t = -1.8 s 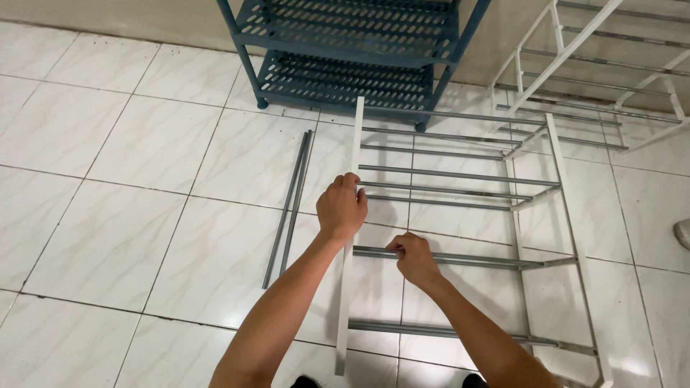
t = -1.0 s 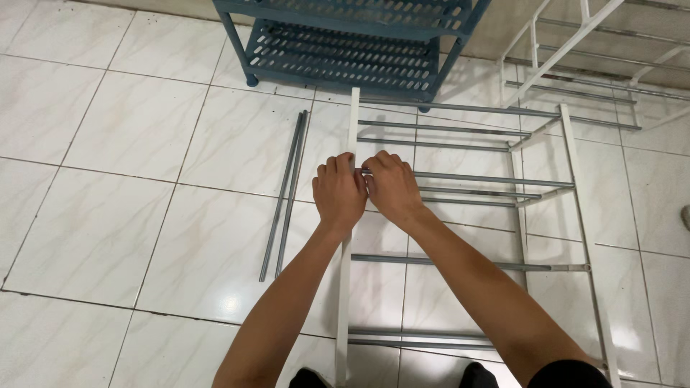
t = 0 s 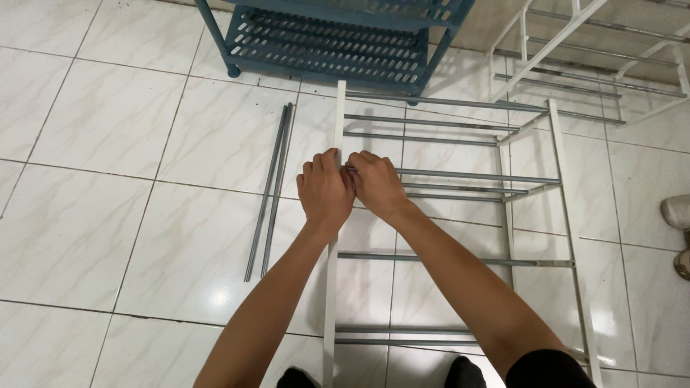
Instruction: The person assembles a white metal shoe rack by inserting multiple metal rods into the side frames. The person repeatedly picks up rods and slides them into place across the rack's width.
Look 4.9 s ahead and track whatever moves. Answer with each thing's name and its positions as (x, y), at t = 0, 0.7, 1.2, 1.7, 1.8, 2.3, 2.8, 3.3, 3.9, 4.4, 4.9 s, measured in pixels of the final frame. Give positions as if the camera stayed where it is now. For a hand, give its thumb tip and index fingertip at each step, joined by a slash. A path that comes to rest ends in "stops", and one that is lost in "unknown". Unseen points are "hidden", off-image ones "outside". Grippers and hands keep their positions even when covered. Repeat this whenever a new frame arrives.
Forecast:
white shoe rack frame: (448, 226) (451, 228) (452, 223) (444, 228) (441, 230) stops
gray metal rod: (452, 175) (455, 175) (453, 168) (454, 173) (452, 175) (437, 176) stops
left hand: (342, 170)/(336, 152) (344, 176)/(338, 153) (342, 173)/(339, 150) (351, 180)/(346, 151) (361, 181)/(361, 152) (473, 199)/(489, 175) (482, 194)/(503, 180) (485, 184)/(494, 183) (514, 189)/(501, 189) (503, 194)/(494, 179) (503, 187)/(489, 180)
right hand: (352, 172)/(352, 169) (355, 173)/(351, 171) (353, 164)/(351, 158) (426, 182)/(411, 169) (454, 189)/(435, 172) (545, 197)/(570, 159) (557, 197)/(568, 158) stops

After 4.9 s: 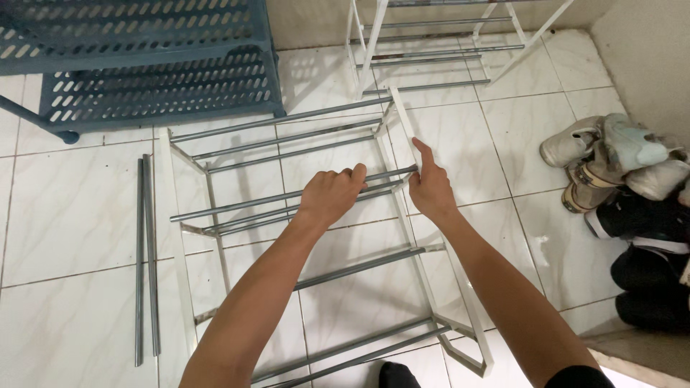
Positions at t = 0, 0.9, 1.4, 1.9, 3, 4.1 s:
white shoe rack frame: (310, 246) (310, 248) (309, 247) (312, 247) (320, 279) (307, 249)
gray metal rod: (294, 194) (297, 198) (294, 198) (298, 207) (236, 238) (125, 252)
left hand: (364, 184)/(349, 182) (334, 189)/(335, 187) (350, 192)/(331, 189) (349, 192)/(334, 201) (264, 224)/(256, 219) (127, 264)/(127, 269)
right hand: (418, 175)/(417, 138) (418, 176)/(417, 139) (415, 176)/(415, 138) (415, 176)/(414, 139) (281, 216)/(282, 196) (157, 257)/(154, 226)

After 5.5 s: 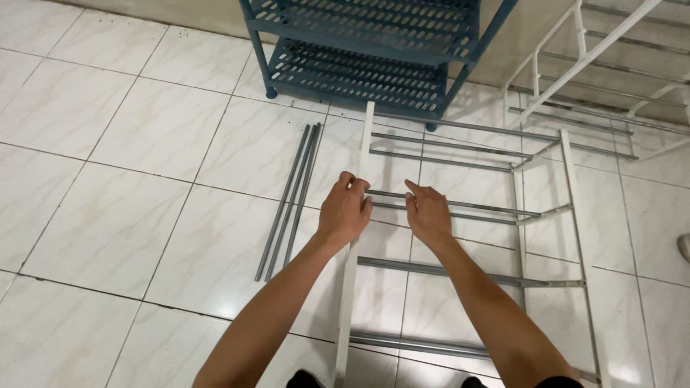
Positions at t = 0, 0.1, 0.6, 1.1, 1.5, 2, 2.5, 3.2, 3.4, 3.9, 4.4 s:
white shoe rack frame: (464, 253) (466, 252) (471, 261) (470, 278) (473, 260) (475, 255) (472, 256) (457, 270) (457, 270) (457, 263) (459, 261)
gray metal rod: (467, 126) (467, 126) (467, 126) (467, 126) (477, 160) (477, 161) (475, 162) (464, 160) (466, 159) (448, 166) (449, 167)
left hand: (368, 197)/(366, 186) (368, 199)/(367, 187) (373, 201)/(369, 200) (381, 171)/(372, 146) (378, 161)/(372, 145) (375, 163)/(370, 144) (376, 161)/(371, 145) (473, 183)/(490, 160) (520, 183)/(538, 160) (519, 177)/(540, 167) (536, 175)/(527, 172)
right hand: (410, 195)/(407, 183) (414, 200)/(410, 188) (419, 219)/(413, 215) (407, 190)/(405, 182) (386, 156)/(382, 150) (392, 157)/(382, 152) (405, 163)/(404, 153) (546, 200)/(558, 167) (561, 196)/(590, 161) (583, 191)/(591, 159) (581, 191)/(585, 161)

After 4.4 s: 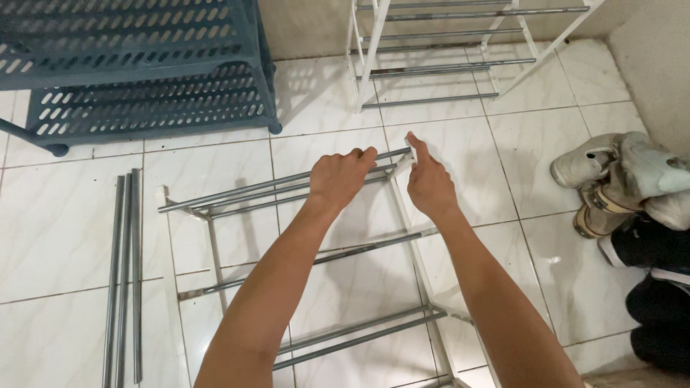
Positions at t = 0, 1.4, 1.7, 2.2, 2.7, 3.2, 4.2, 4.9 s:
white shoe rack frame: (313, 291) (316, 297) (320, 323) (320, 323) (320, 323) (316, 300) (320, 285) (309, 307)
gray metal rod: (285, 180) (244, 207) (199, 249) (178, 268) (126, 272) (89, 276) (122, 270) (107, 276)
left hand: (370, 165)/(361, 163) (325, 172)/(306, 182) (300, 201)/(283, 208) (182, 268)/(169, 263) (145, 286)/(137, 280) (111, 289)/(106, 288) (126, 285)/(121, 282) (190, 295)/(170, 264)
right hand: (417, 168)/(412, 134) (411, 174)/(416, 136) (348, 209)/(342, 166) (296, 217)/(295, 213) (194, 243)/(169, 234) (165, 254)/(149, 219) (170, 248)/(151, 221) (255, 279)/(252, 259)

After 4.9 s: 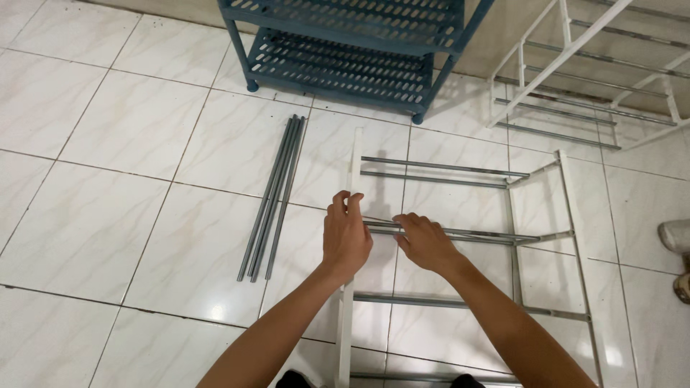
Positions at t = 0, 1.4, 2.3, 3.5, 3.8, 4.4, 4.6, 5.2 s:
white shoe rack frame: (458, 269) (446, 205) (443, 199) (443, 196) (440, 196) (443, 195) (445, 195) (438, 194)
gray metal rod: (453, 304) (453, 304) (436, 221) (432, 220) (430, 220) (433, 222) (436, 221) (430, 223)
left hand: (362, 226)/(361, 195) (348, 141)/(350, 124) (349, 197)/(335, 189) (347, 195)/(337, 195) (346, 194)/(331, 181) (344, 202)/(336, 178) stops
right hand: (398, 236)/(397, 221) (421, 175)/(406, 162) (353, 218)/(351, 207) (350, 208)/(344, 208) (352, 214)/(354, 212) stops

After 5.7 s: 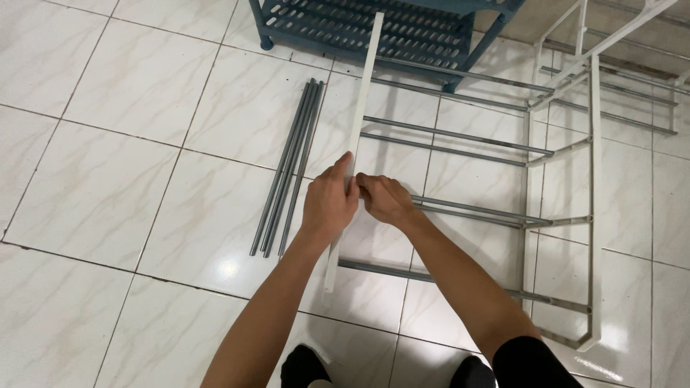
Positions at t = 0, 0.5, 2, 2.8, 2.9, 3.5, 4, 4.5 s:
left hand: (353, 180)/(347, 152) (352, 179)/(346, 151) (356, 172)/(342, 186) (357, 172)/(343, 182) (356, 173)/(343, 183) (359, 180)/(344, 186) (358, 180)/(342, 187) (360, 180)/(355, 176)
right hand: (365, 191)/(362, 188) (359, 188)/(362, 191) (374, 192)/(380, 189) (367, 190)/(370, 189) (359, 195)/(361, 185) (359, 191)/(356, 181) (359, 190)/(360, 181) (363, 193)/(375, 171)

